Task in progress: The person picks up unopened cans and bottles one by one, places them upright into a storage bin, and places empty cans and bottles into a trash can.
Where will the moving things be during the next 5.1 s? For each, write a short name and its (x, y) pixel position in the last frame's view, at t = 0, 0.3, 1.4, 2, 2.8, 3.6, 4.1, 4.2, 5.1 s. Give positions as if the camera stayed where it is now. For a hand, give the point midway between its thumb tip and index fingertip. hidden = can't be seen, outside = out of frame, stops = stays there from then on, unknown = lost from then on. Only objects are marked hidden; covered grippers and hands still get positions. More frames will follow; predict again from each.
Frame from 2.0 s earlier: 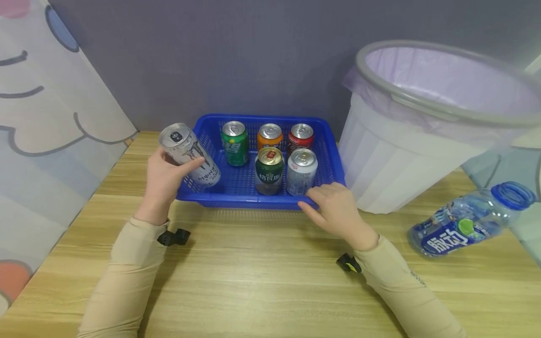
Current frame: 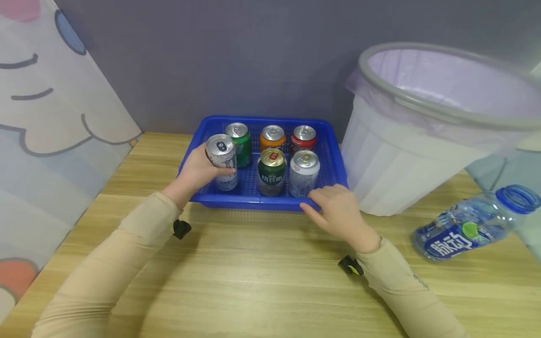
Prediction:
tall white Monster energy can: (223, 163) (228, 163) (232, 167) (232, 167) (233, 166) (240, 168) stops
left hand: (223, 159) (228, 158) (228, 158) (229, 160) (228, 160) (212, 141) (207, 141) stops

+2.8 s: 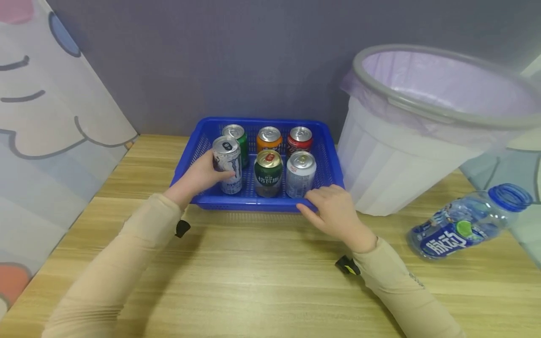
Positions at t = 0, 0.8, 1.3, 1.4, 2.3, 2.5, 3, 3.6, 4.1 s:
left hand: (224, 161) (209, 142) (203, 142) (203, 142) (204, 144) (203, 144) (202, 144) (207, 142) (266, 113)
right hand: (306, 208) (306, 209) (306, 209) (306, 209) (305, 205) (312, 201) (338, 189) (363, 182) (377, 177)

